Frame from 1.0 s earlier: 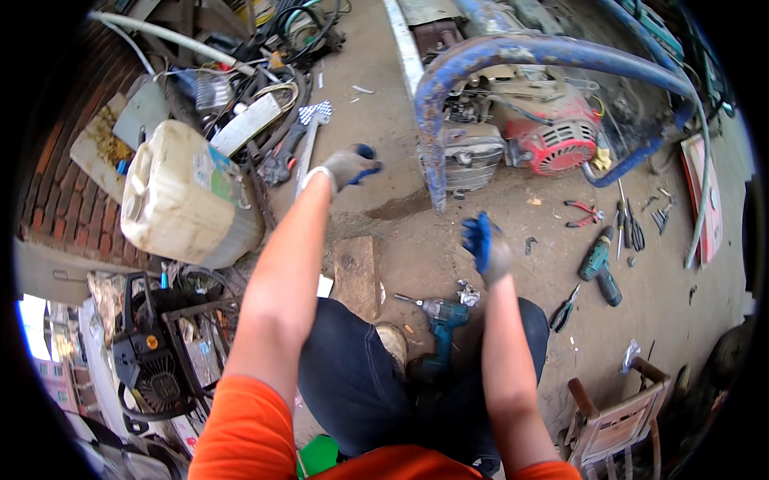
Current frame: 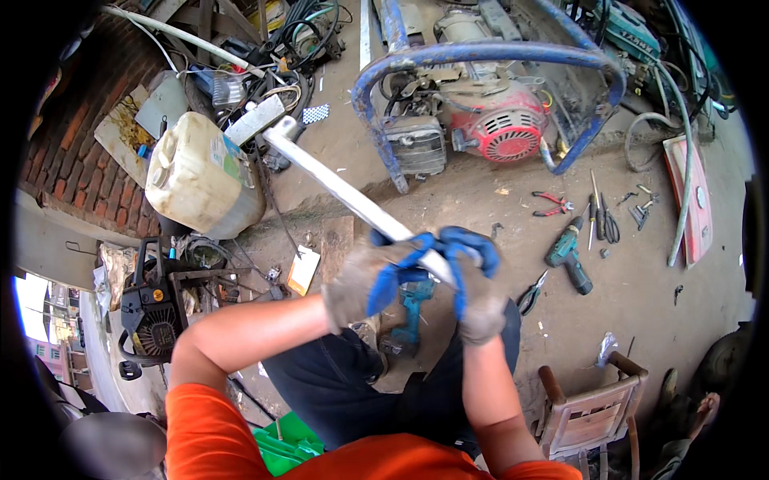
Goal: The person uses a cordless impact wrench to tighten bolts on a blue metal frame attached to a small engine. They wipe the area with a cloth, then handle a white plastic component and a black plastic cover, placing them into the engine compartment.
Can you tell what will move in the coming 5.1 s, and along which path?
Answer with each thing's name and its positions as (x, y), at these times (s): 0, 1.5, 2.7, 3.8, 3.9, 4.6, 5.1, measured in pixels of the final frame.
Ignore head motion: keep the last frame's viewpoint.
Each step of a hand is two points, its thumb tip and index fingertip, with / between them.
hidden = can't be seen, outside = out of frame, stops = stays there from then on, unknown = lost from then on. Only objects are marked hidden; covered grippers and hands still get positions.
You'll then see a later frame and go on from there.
long grey metal crossbar: (367, 210) (505, 113) (510, 99) (491, 125) (492, 122) (499, 110) (498, 110)
left hand: (421, 238)/(419, 235) (456, 105)/(471, 101) (429, 91)/(450, 91) (424, 119)/(454, 126) (433, 116)/(461, 123) (441, 99)/(471, 108) (450, 94)/(476, 108)
right hand: (457, 253)/(454, 234) (614, 128)/(599, 109) (560, 88)/(551, 97) (564, 101)/(552, 99) (566, 100)/(555, 97) (581, 99)/(569, 98) (582, 97)/(570, 96)

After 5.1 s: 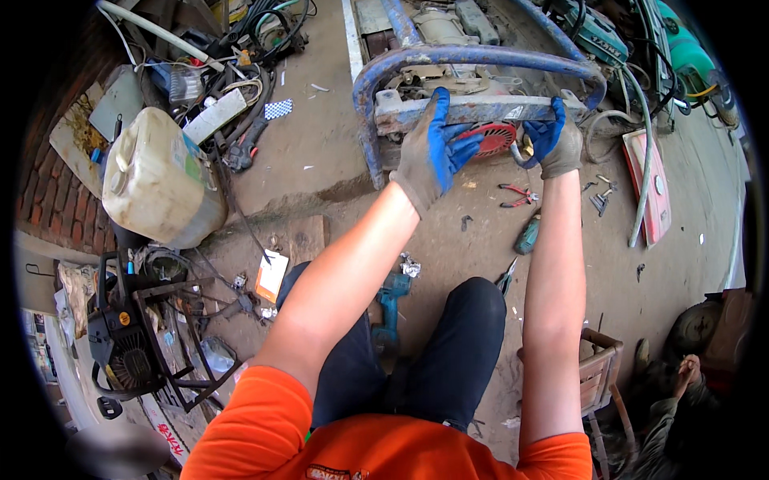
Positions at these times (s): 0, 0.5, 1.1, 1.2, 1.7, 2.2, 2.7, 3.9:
long grey metal crossbar: (483, 109) (482, 105) (479, 103) (479, 104) (480, 102) (476, 88) stops
left hand: (440, 92)/(459, 106) (442, 88)/(457, 101) (442, 91)/(458, 101) (442, 90)/(458, 102) (424, 89)/(440, 97) (396, 78)/(420, 84) (398, 71)/(415, 76) (396, 71)/(419, 78)
right hand: (556, 99)/(544, 96) (556, 98)/(545, 95) (557, 97)/(547, 94) (556, 97)/(545, 95) (544, 114)/(530, 106) (400, 230)/(398, 229) (406, 233)/(405, 233) (403, 230)/(399, 230)

